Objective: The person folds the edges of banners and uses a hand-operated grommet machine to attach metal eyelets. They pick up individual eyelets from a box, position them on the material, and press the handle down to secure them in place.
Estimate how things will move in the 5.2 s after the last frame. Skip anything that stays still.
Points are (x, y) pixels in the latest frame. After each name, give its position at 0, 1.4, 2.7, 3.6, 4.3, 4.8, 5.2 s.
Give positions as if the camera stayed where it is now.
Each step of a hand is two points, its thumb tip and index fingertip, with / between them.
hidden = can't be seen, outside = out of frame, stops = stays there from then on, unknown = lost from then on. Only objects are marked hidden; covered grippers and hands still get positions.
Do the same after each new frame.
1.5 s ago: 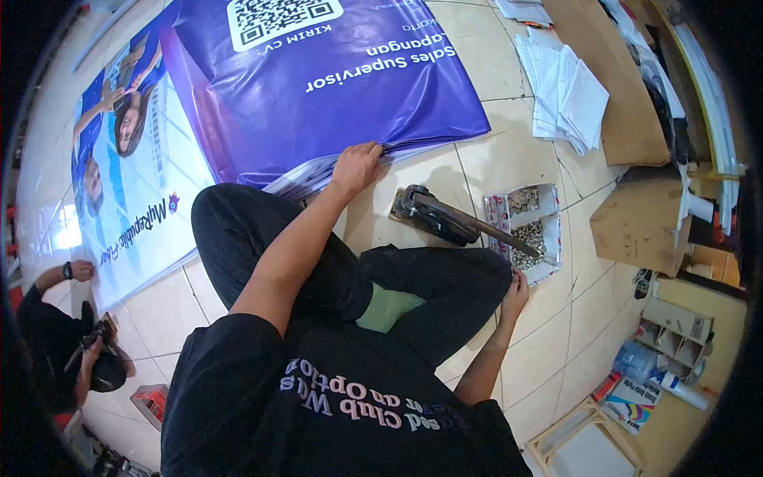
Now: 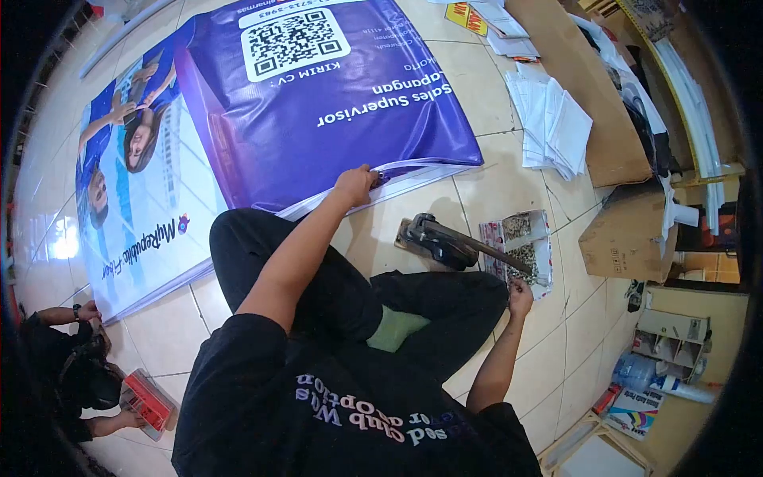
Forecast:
black hand grommet press: (441, 243) (441, 243) (441, 243) (441, 243) (430, 230) (413, 208) (412, 202)
stack of purple printed banners: (328, 105) (347, 109) (346, 110) (349, 116) (315, 116) (307, 115) (309, 113)
left hand: (365, 199)/(371, 181) (373, 197)/(371, 195) (377, 185)/(373, 181) (377, 193)/(375, 184) (373, 193)/(373, 191) (375, 194)/(382, 184) (377, 198)/(377, 195)
right hand: (513, 284)/(513, 280) (419, 230)/(412, 224) (412, 196)/(399, 174) (435, 188)/(428, 183) (426, 230)/(435, 226) (405, 197)/(413, 197) (401, 191)/(411, 192)

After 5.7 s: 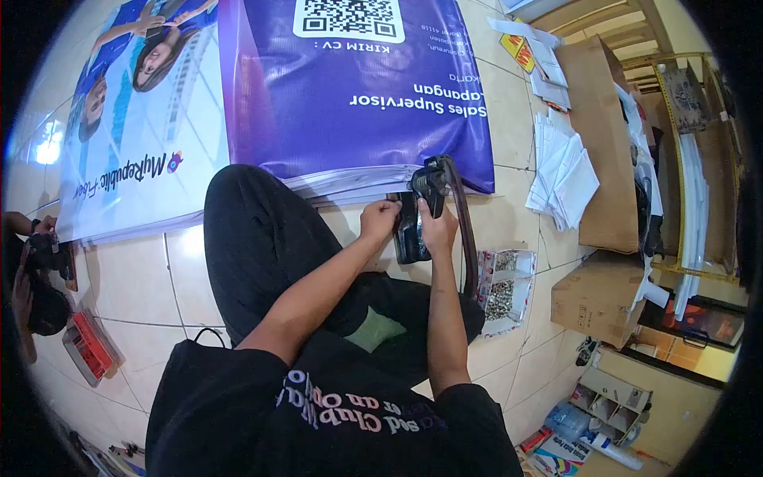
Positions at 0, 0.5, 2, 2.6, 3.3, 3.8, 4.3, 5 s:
patterned box of metal eyelets: (504, 291) (504, 291) (507, 285) (496, 258) stops
left hand: (399, 201)/(397, 209) (402, 190)/(404, 195) (403, 189)/(403, 196) stops
right hand: (422, 199)/(428, 199) (420, 202)/(430, 202) (494, 253)/(496, 250) (479, 260)/(480, 254) (496, 267)/(499, 266) (467, 233)/(469, 229) unknown

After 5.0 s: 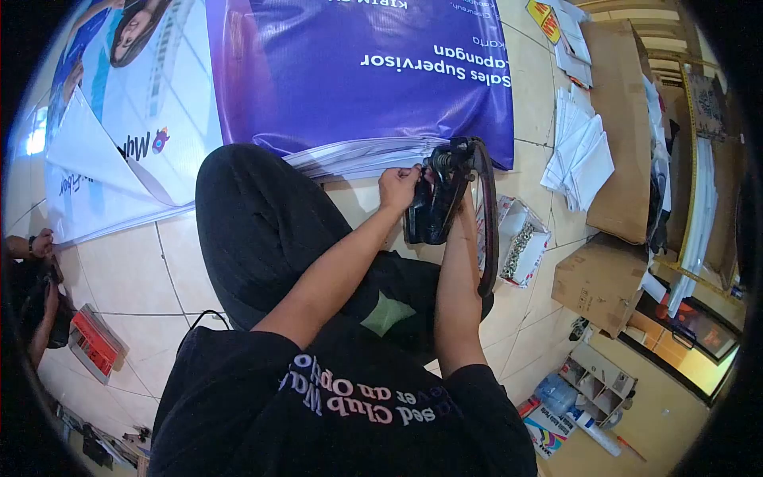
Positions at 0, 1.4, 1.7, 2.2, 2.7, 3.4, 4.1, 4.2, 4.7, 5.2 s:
stack of purple printed banners: (364, 68) (366, 74) (366, 74) (363, 74) (364, 75) (369, 59) (369, 59) (369, 59) (381, 51) (370, 54)
left hand: (418, 166)/(416, 177) (419, 167)/(419, 174) (419, 166)/(419, 171) (419, 166)/(421, 173) (419, 167)/(419, 171) (480, 220)/(481, 211) (518, 217)/(516, 190) (521, 223)/(516, 197) (429, 178)/(428, 160) (409, 163)/(422, 136)

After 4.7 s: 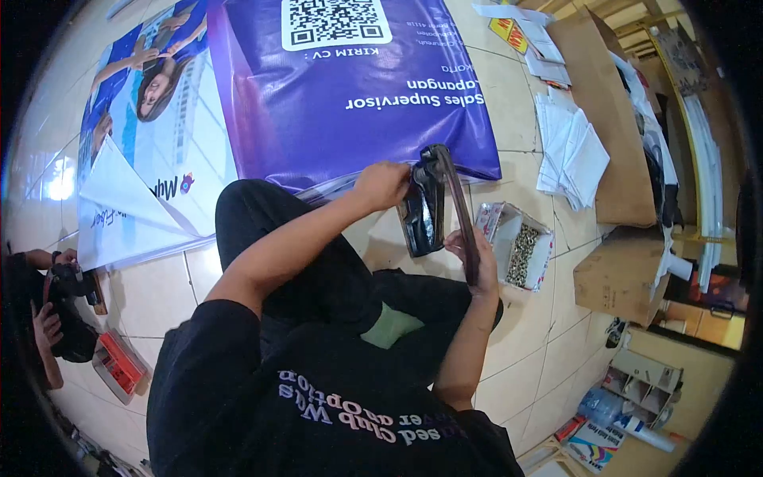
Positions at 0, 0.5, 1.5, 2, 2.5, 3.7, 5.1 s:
black hand grommet press: (427, 200) (423, 197) (432, 231) stops
stack of purple printed banners: (355, 93) (351, 98) (372, 94) (358, 84) (352, 90) (353, 86) (366, 88)
left hand: (409, 190)/(407, 175) (396, 184)/(403, 159) (409, 168)/(406, 154) (393, 186)/(399, 173) (385, 198)/(386, 184) (394, 182)/(390, 178) (401, 180)/(396, 179)
right hand: (469, 231)/(460, 230) (424, 199)/(430, 204) (512, 269)/(516, 264) (523, 255)/(528, 252) unknown

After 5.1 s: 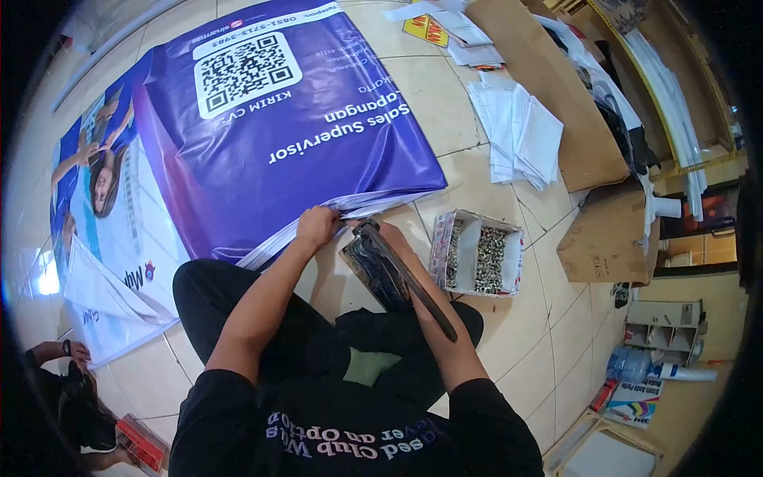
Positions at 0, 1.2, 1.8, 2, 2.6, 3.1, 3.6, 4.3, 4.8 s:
black hand grommet press: (379, 267) (379, 261) (365, 243) (364, 243) (364, 236) stops
stack of purple printed banners: (284, 137) (263, 150) (255, 152) (257, 149) (259, 154) (257, 157) (266, 160) (263, 157) (281, 150)
left hand: (337, 222)/(333, 222) (331, 223)/(330, 221) (333, 238)/(334, 234) (334, 236)/(336, 227) (332, 230)/(332, 224) (339, 228)/(345, 235) (342, 226)/(348, 233) (341, 227)/(346, 234) (344, 225)/(346, 227)
right hand: (364, 235)/(358, 225) (373, 268)/(383, 262) (359, 242)/(367, 239) (358, 244)/(367, 240) (361, 239)/(373, 228) (433, 256)/(438, 239) (448, 244)/(451, 236) (456, 264)/(458, 262) (448, 250)/(447, 242)

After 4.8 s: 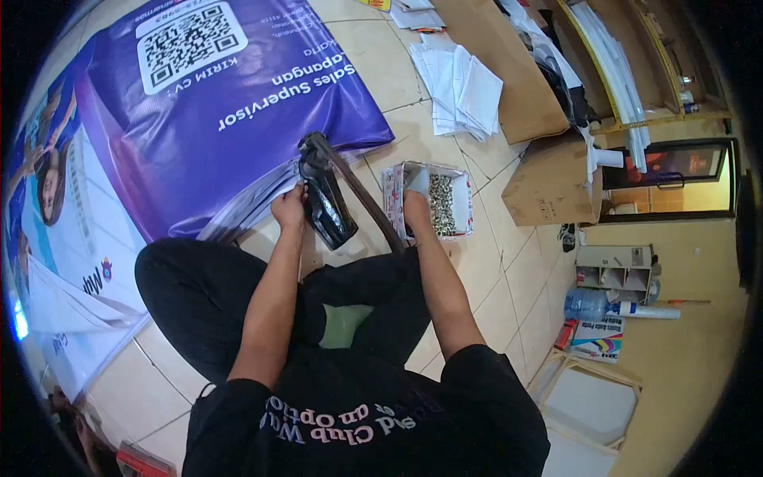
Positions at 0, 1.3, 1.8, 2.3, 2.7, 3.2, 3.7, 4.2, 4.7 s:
stack of purple printed banners: (232, 113) (209, 121) (206, 125) (209, 125) (207, 127) (206, 130) (204, 132) (203, 133) (211, 130)
right hand: (402, 197)/(399, 190) (335, 171)/(333, 171) (321, 174)/(321, 170) (334, 170)/(331, 167) (337, 168)/(332, 165) (339, 169)/(332, 167) (346, 169)/(337, 166) (359, 169)/(348, 164) (379, 210)/(368, 204)

